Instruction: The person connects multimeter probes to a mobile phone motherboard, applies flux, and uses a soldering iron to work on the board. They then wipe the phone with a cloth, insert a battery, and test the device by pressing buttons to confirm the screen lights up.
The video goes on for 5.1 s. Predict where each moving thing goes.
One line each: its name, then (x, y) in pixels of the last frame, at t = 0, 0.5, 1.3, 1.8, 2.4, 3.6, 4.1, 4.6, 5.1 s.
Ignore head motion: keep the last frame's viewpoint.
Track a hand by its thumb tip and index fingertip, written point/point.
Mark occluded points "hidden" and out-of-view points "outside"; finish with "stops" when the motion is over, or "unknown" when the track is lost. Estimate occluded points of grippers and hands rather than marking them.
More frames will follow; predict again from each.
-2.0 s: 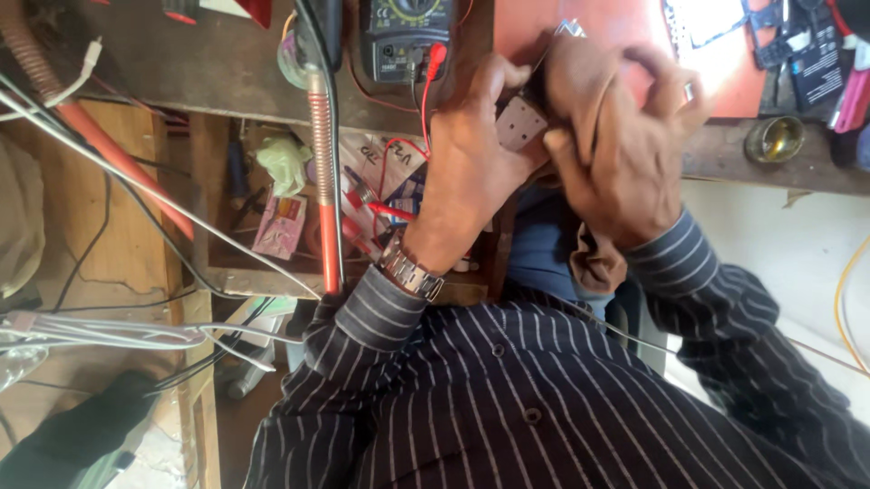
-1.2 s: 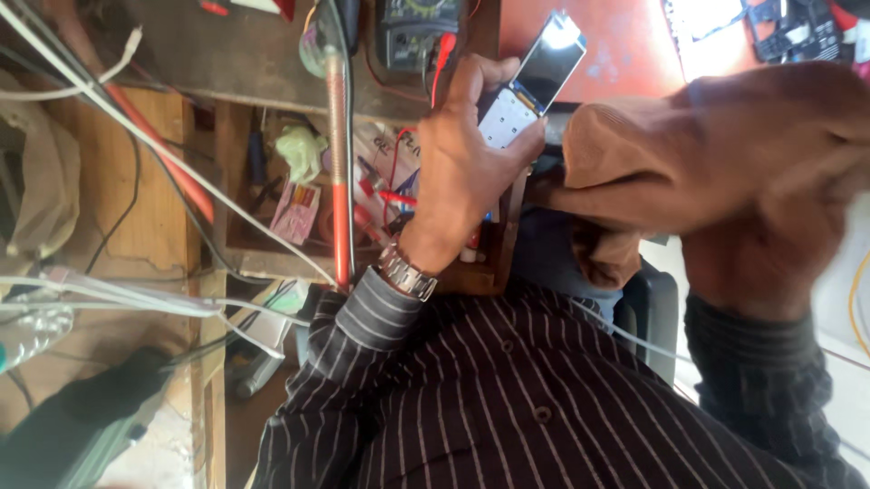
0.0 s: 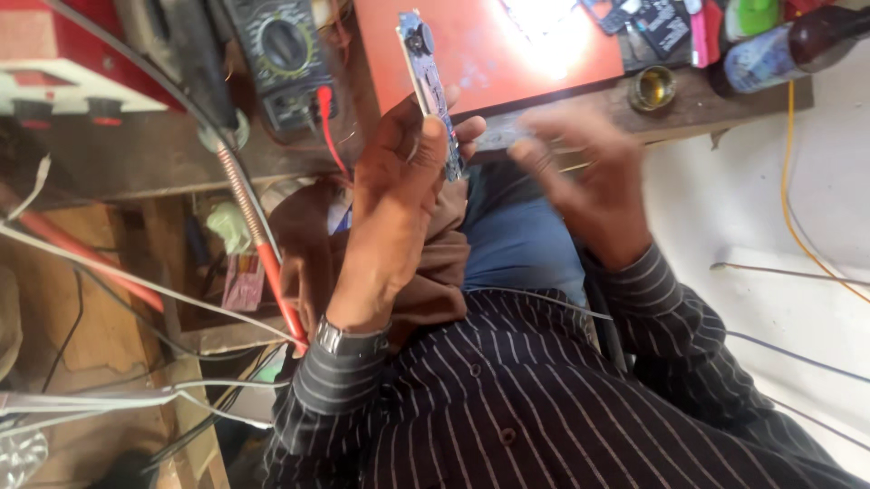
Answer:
phone circuit board with screen: (430, 92) (425, 82) (425, 79) (426, 80) (434, 81) (423, 72) (451, 78) (476, 100) (459, 102)
black phone battery: (662, 27) (662, 27) (662, 27) (662, 27) (669, 16) (521, 81) (534, 90) (504, 84) (477, 92)
left hand: (428, 126)/(444, 93) (407, 119)/(438, 80) (402, 117)/(427, 65) (411, 117)/(429, 64) (421, 117)/(440, 69) (408, 97)/(421, 53) (425, 107)/(453, 68) (453, 127)/(473, 80) (442, 128)/(459, 80)
right hand: (530, 146)/(533, 122) (670, 64)/(684, 32) (658, 44)/(688, 6) (668, 60)/(707, 34) (677, 50)/(714, 30) (523, 118)/(520, 36) (559, 67)/(540, 52) (505, 64)/(521, 29) (493, 128)/(495, 52)

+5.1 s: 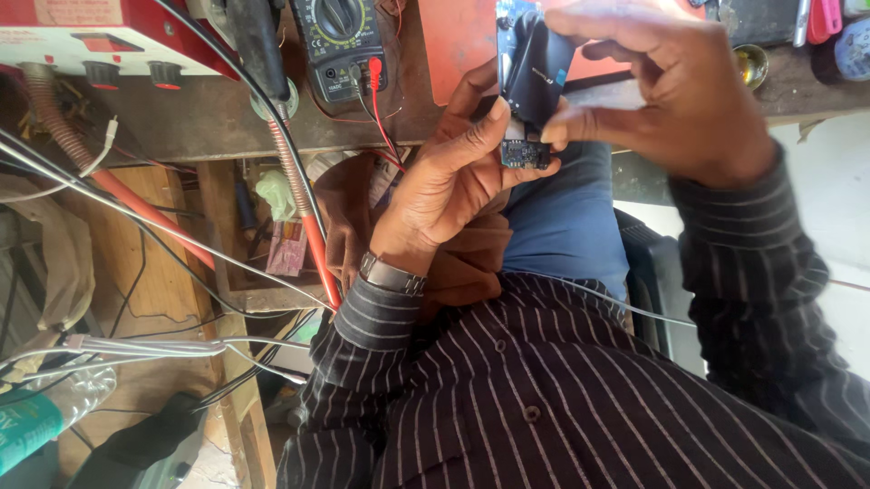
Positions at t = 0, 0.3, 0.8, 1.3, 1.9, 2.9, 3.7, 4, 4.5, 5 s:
phone circuit board with screen: (517, 82) (522, 88) (529, 93) (525, 95) (529, 77) (512, 20) (501, 18) (499, 13) stops
black phone battery: (538, 73) (543, 74) (542, 88) (537, 91) (540, 79) hidden hidden hidden hidden hidden
left hand: (495, 111)/(519, 57) (504, 115)/(524, 65) (503, 121)/(529, 65) (505, 113)/(527, 58) (517, 117)/(523, 57) (520, 40)/outside (508, 47)/outside (507, 44)/outside (507, 43)/outside (506, 44)/outside
right hand: (551, 113)/(563, 28) (552, 132)/(571, 31) (562, 147)/(580, 50) (562, 153)/(568, 55) (531, 168)/(586, 59) (563, 39)/(555, 15) (539, 50)/(524, 19) stops

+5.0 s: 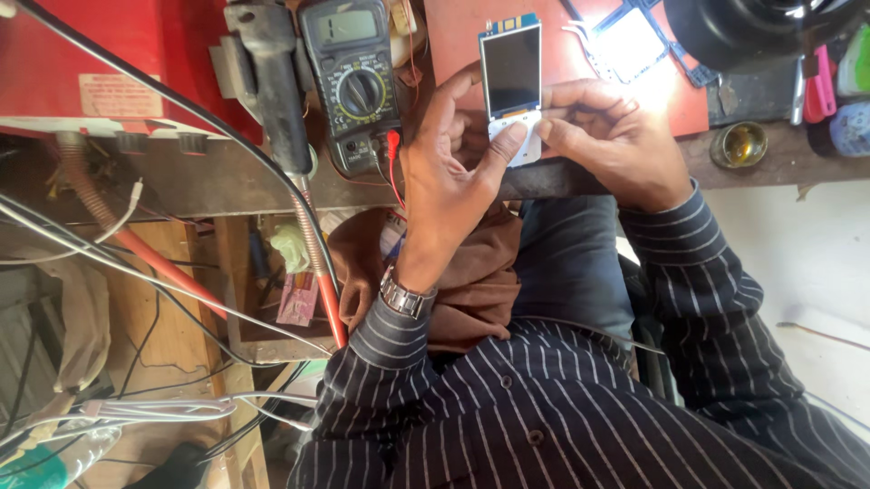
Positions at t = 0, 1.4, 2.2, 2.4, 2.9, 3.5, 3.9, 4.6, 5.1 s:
phone circuit board with screen: (513, 90) (516, 92) (514, 92) (511, 91) (492, 79) (491, 75) (487, 74) (492, 76) (491, 85)
left hand: (519, 126)/(482, 66) (517, 131)/(488, 70) (519, 132)/(490, 77) (517, 131)/(489, 77) (501, 116)/(469, 68) (501, 116)/(464, 65) (499, 117)/(463, 66) (499, 118)/(463, 73) (497, 119)/(472, 76)
right hand: (550, 127)/(537, 102) (553, 131)/(541, 102) (548, 130)/(537, 102) (548, 125)/(535, 98) (532, 107)/(518, 99) (527, 110)/(515, 87) (538, 111)/(522, 83) (534, 110)/(527, 79) (529, 116)/(515, 88)

